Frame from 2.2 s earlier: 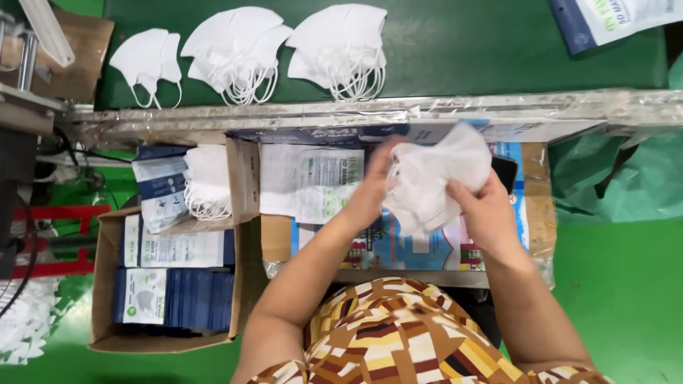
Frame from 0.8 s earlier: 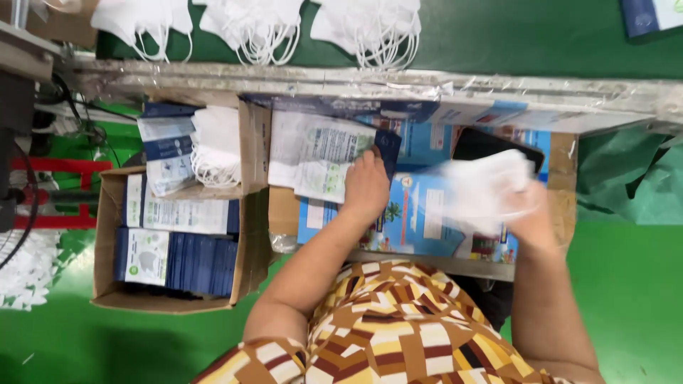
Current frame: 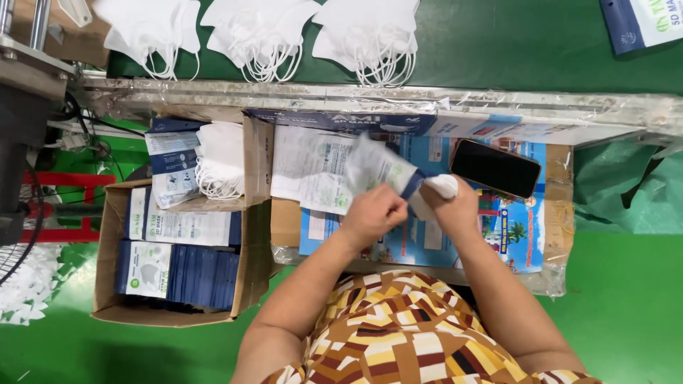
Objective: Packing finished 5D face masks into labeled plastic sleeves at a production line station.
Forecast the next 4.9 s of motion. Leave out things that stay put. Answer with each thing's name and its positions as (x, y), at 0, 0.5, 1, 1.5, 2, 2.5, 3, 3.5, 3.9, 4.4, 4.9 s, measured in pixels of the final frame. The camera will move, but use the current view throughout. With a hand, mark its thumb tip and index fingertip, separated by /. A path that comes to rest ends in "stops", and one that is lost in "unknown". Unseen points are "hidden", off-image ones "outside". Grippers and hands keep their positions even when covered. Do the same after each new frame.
white and navy plastic mask sleeve: (384, 171) (395, 227) (398, 228) (404, 208) (585, 55) (660, 24) hidden hidden hidden hidden hidden
stack of white face masks: (366, 35) (366, 35) (366, 35) (366, 35) (366, 35) (481, 151) (433, 194) (544, 211) (437, 184) (436, 183) (412, 194)
white and navy plastic mask sleeve: (326, 176) (326, 176) (326, 176) (326, 176) (326, 176) (326, 176) (326, 176) (343, 164) (346, 163) (380, 167) (391, 224)
left hand: (402, 202)/(394, 202) (408, 189)/(402, 190) (411, 202)/(410, 195) (401, 176)/(400, 169) (420, 69)/(395, 15) (440, 169)/(450, 149) (417, 214)/(443, 157) (385, 183)/(381, 157) (380, 181)/(381, 171) (400, 195)/(393, 193) (396, 177)/(391, 178)
right hand: (424, 190)/(428, 182) (412, 234)/(404, 217) (421, 209)/(425, 189) (455, 203)/(453, 194) (564, 148)/(553, 137) (484, 192)/(502, 152) (413, 214)/(442, 166) (481, 186)/(468, 184) (448, 205)/(443, 189) (421, 181)/(428, 178) (412, 221)/(405, 205)

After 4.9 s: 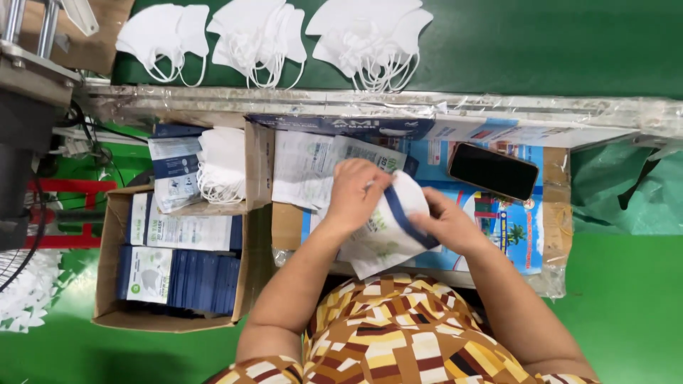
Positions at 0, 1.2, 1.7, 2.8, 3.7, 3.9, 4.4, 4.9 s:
white and navy plastic mask sleeve: (386, 229) (545, 75) hidden hidden hidden hidden hidden hidden
stack of white face masks: (368, 39) (368, 39) (425, 54) (424, 187) (420, 200) (412, 194) (425, 199) (432, 199)
left hand: (393, 181)/(389, 182) (380, 92)/(355, 54) (399, 81)/(402, 66) (406, 194)/(407, 179) (403, 205)/(407, 187) (395, 201)/(398, 185) (403, 201)/(407, 185) (413, 221)/(422, 180)
right hand: (410, 224)/(404, 208) (514, 162)/(514, 159) (495, 178)/(496, 150) (437, 217)/(464, 168) (460, 202)/(459, 199) (483, 193)/(480, 192) (446, 222)/(479, 164) (422, 213)/(432, 183)

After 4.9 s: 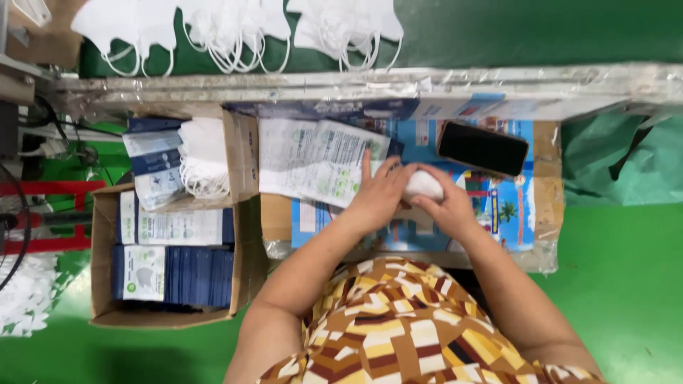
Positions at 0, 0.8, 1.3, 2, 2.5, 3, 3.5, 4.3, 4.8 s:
stack of white face masks: (424, 187) (639, 316) (470, 206) (493, 188) (534, 188) (526, 188) (501, 192) (470, 161) (472, 161)
white and navy plastic mask sleeve: (347, 160) (360, 168) (350, 160) stops
left hand: (407, 210)/(414, 168) (374, 172)/(370, 155) (398, 153)/(446, 165) (423, 182)/(436, 163) (421, 176)/(432, 163) (413, 172)/(425, 160) (398, 171)/(407, 161) (427, 198)/(389, 147) (427, 201)/(391, 148)
right hand: (416, 201)/(423, 170) (507, 180)/(518, 173) (506, 181)/(495, 186) (545, 153)/(488, 151) (525, 151)/(473, 145) (532, 228)/(485, 212) (512, 176)/(465, 160) (483, 146)/(443, 131) (463, 165)/(439, 152)

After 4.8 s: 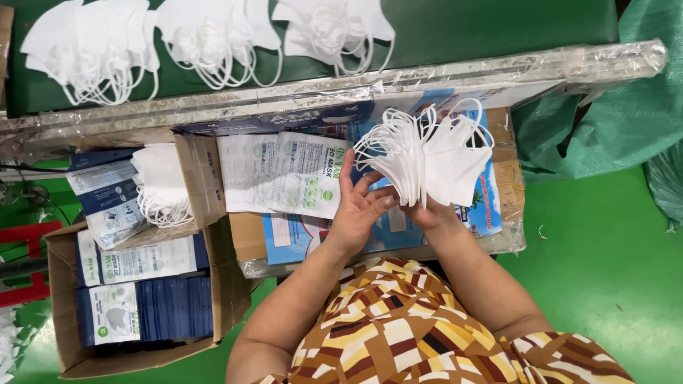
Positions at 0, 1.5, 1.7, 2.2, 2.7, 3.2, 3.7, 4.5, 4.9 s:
stack of white face masks: (427, 158) (436, 168) (432, 170) (427, 170) (419, 174) (407, 179) (429, 176) (418, 181) (379, 170)
left hand: (389, 201)/(350, 153) (390, 195)/(359, 151) (387, 194)/(360, 152) (383, 190)/(353, 149) (387, 195)/(343, 151) (391, 198)/(320, 166) (412, 209)/(414, 192) (396, 195)/(367, 174) (364, 183)/(354, 171)
right hand: (420, 162)/(396, 151) (414, 169)/(398, 163) (398, 167)/(385, 158) (403, 159)/(385, 153) (405, 160)/(376, 152) (423, 162)/(395, 155) (451, 212)/(421, 201) (421, 160)/(388, 151) (414, 164)/(381, 156)

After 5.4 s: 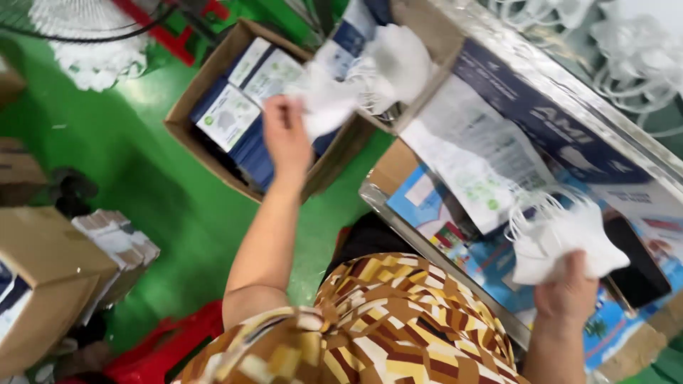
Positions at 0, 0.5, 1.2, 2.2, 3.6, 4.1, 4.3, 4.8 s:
stack of white face masks: (563, 237) (572, 239) (502, 264) (495, 225) hidden hidden hidden hidden
white and navy plastic mask sleeve: (491, 176) (491, 176) (491, 176) (491, 176) (513, 252) outside outside hidden
single white face mask: (326, 98) (232, 105) stops
left hand: (297, 100)/(294, 106) (359, 66)/(360, 46) (460, 135)/(471, 132) (499, 220)/(509, 212) (559, 251)/(556, 246) outside outside outside
right hand: (576, 248)/(585, 229) (567, 253)/(587, 241) (505, 278)/(516, 260) (494, 241)/(506, 229) (524, 250)/(525, 245) outside outside outside

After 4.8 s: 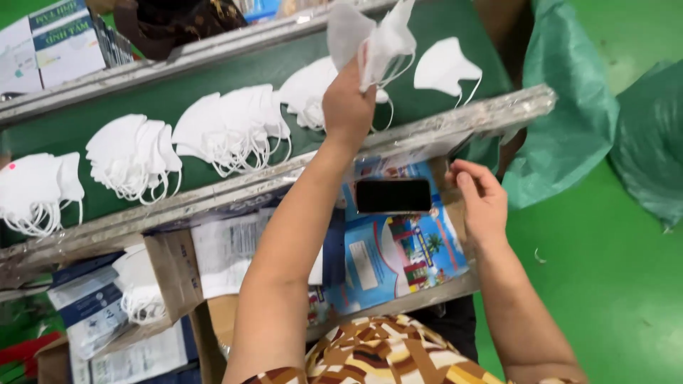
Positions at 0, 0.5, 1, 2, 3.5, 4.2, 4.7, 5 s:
stack of white face masks: (371, 41) (456, 5) (390, 197) (394, 229) hidden hidden hidden hidden
white and navy plastic mask sleeve: (322, 247) (322, 247) (322, 247) (286, 246) (333, 263) (434, 139) hidden hidden
stack of white face masks: (312, 92) (312, 92) (312, 92) (312, 92) (312, 92) (312, 92) (439, 31) outside
left hand: (374, 77)/(369, 46) (459, 29)/(462, 6) (377, 216)/(379, 192) (322, 250)/(315, 230) (327, 230)/(323, 234) (323, 153)/(305, 125) (445, 60)/(437, 34) (417, 10)/outside
right hand: (461, 175)/(457, 164) (466, 206)/(457, 198) (406, 207)/(400, 187) (405, 239)/(396, 223) (356, 267)/(349, 251) (462, 178)/(460, 178) (447, 215)/(437, 206) (459, 192)/(449, 183)

